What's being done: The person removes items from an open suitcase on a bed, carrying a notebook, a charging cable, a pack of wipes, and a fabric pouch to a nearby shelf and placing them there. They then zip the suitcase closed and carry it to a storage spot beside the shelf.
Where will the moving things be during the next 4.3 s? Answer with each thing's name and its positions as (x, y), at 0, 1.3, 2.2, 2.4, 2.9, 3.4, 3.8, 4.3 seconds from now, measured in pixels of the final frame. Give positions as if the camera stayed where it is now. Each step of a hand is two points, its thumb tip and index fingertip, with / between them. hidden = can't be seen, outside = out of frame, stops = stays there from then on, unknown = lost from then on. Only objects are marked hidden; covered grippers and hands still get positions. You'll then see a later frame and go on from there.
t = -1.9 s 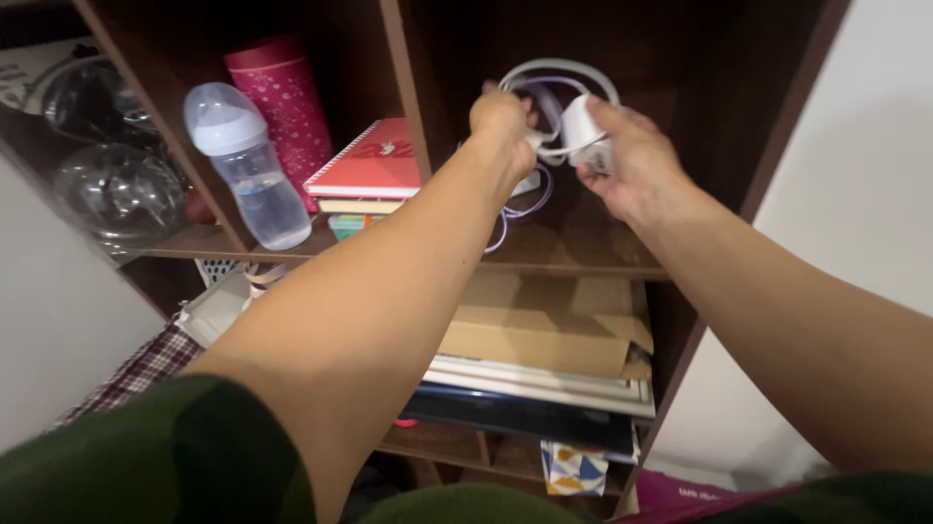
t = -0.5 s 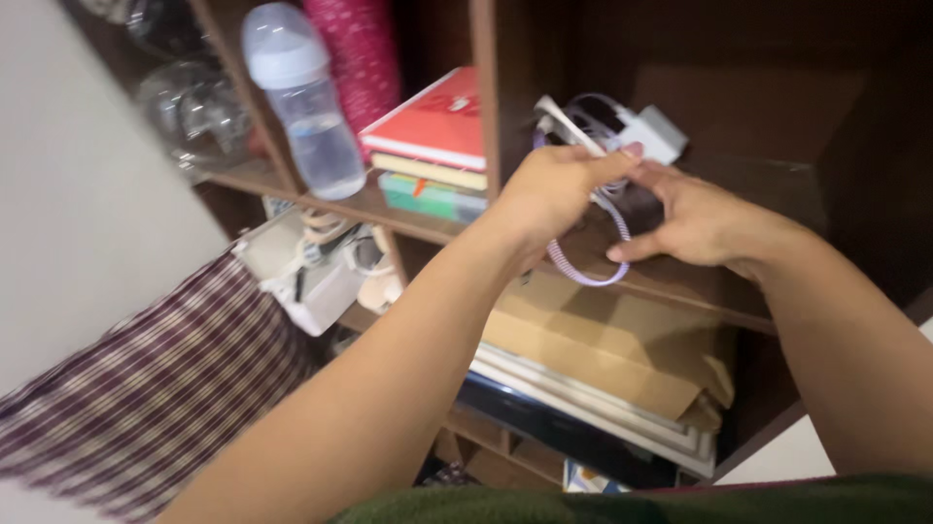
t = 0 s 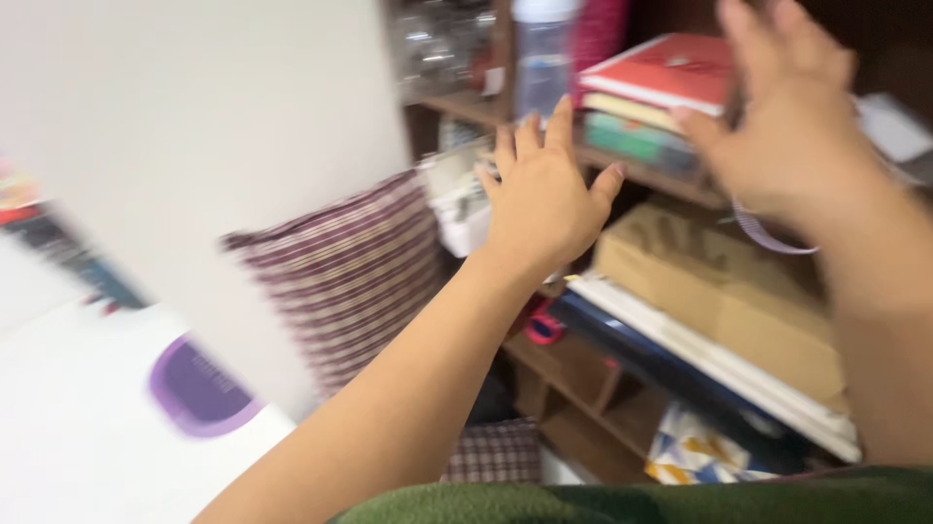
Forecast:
right hand: (683, 123)/(738, 2) outside unknown

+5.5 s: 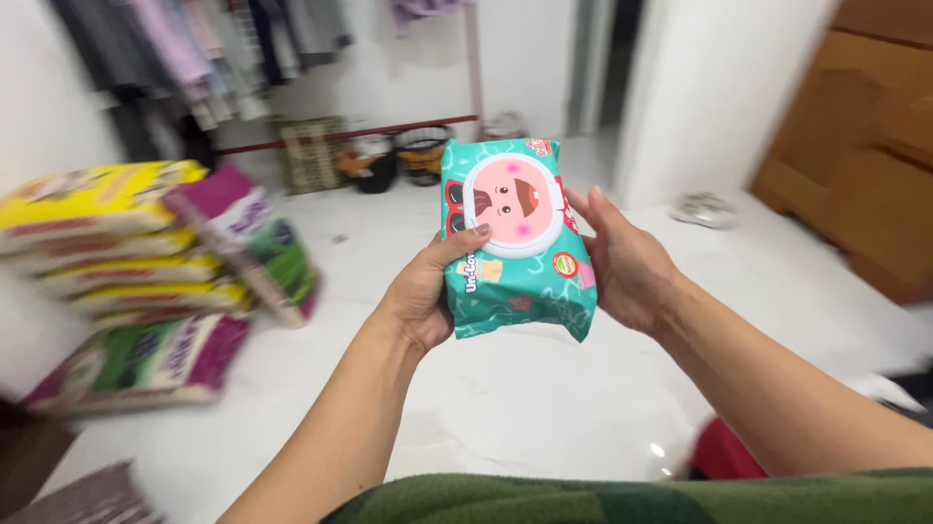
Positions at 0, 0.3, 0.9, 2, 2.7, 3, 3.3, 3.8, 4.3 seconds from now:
teal pack of wipes: (515, 240) (392, 230) (188, 201) outside outside outside outside outside outside
left hand: (485, 227)/(503, 213) (361, 222)/(369, 209) (157, 214)/(157, 216) outside outside outside outside outside outside
right hand: (592, 196)/(553, 197) (417, 199)/(408, 186) (212, 175)/(194, 171) outside outside outside outside outside outside

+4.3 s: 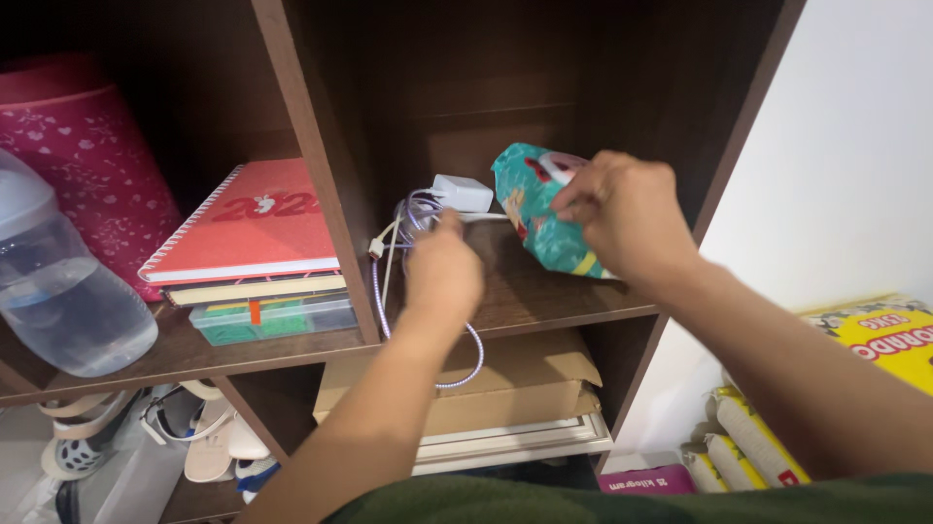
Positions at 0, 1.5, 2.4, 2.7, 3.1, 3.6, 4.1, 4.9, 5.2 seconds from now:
white charger with white and purple cables: (426, 215) (399, 249) stops
teal pack of wipes: (548, 208) (530, 239) stops
left hand: (458, 238)/(448, 209) (567, 289)/(504, 202) outside/(336, 476) outside unknown
right hand: (580, 210)/(562, 203) (525, 317)/(524, 221) outside/(398, 437) outside unknown

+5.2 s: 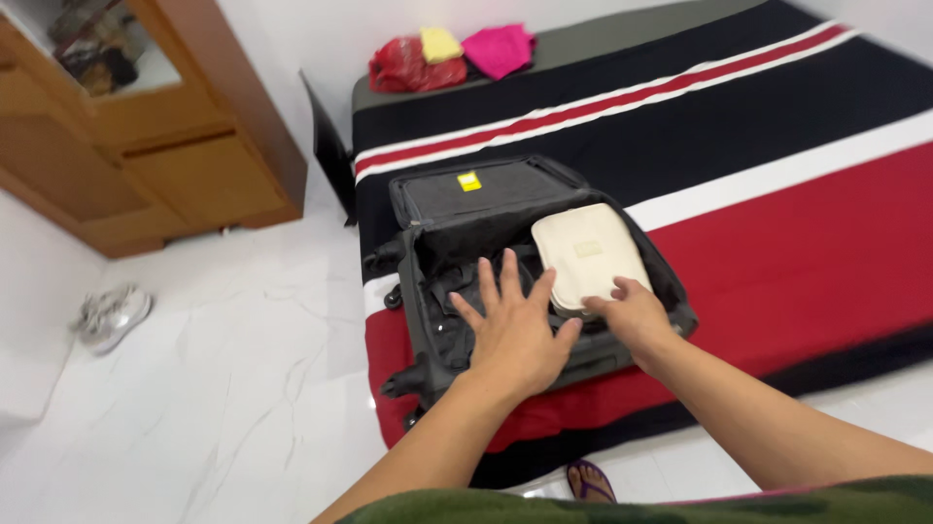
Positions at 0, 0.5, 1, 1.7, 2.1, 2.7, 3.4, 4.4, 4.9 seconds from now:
cream fabric pouch: (589, 256) (583, 257) (562, 249) (52, 440) hidden hidden hidden hidden hidden
left hand: (578, 329)/(548, 271) (548, 263)/(521, 240) (546, 269)/(508, 246) outside/(133, 447) unknown
right hand: (585, 300)/(617, 279) (611, 278)/(613, 296) (572, 236)/(572, 237) (217, 371)/(167, 286) unknown

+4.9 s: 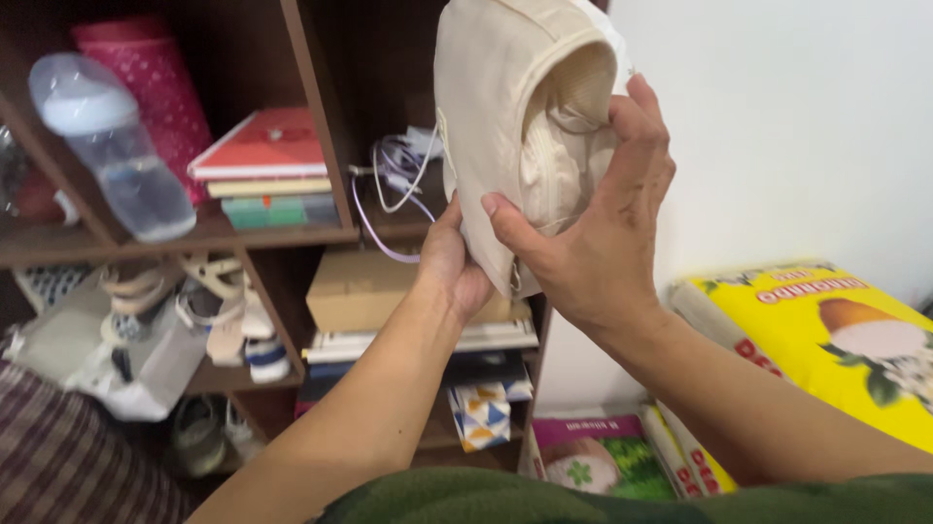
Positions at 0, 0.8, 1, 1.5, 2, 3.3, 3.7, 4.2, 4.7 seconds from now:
cream fabric pouch: (525, 138) (497, 84) (495, 85) (490, 85) (490, 85) hidden hidden hidden hidden
left hand: (459, 185)/(500, 177) (459, 144)/(471, 179) (455, 111)/(456, 109) (470, 125)/(426, 105) (593, 204)/(558, 115) unknown
right hand: (498, 208)/(616, 109) (482, 116)/(557, 30) (480, 129)/(559, 38) (483, 168)/(550, 68) (537, 220)/(596, 114) unknown

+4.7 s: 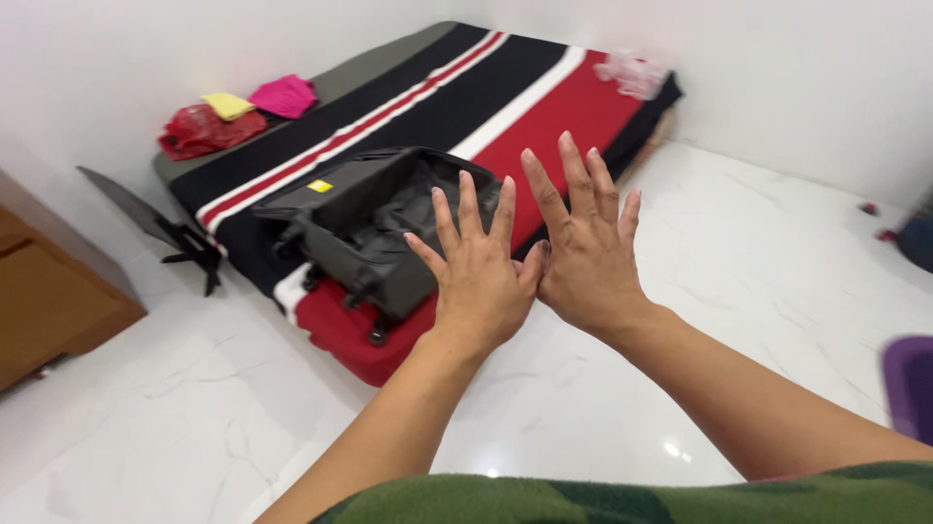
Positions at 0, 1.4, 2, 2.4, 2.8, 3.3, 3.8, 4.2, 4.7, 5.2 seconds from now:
gray wheeled suitcase: (394, 226) (394, 226) (413, 228) (398, 215) (398, 231) (363, 232) (369, 254) (385, 252) stops
left hand: (547, 252)/(508, 183) (306, 227)/(294, 240) (308, 223)/(308, 227) (288, 189)/(279, 171) (288, 211)/(282, 196) (303, 254)/(311, 274) (295, 299)/(282, 321) (372, 235)/(348, 212) (394, 201)/(375, 187) (447, 178)/(437, 155)
right hand: (516, 262)/(527, 158) (335, 254)/(347, 217) (323, 278)/(329, 267) (307, 255)/(316, 240) (408, 178)/(388, 191) (372, 229)/(363, 239) (415, 271)/(416, 277) (418, 218)/(418, 205) (412, 169)/(408, 167) (405, 162)/(398, 168)

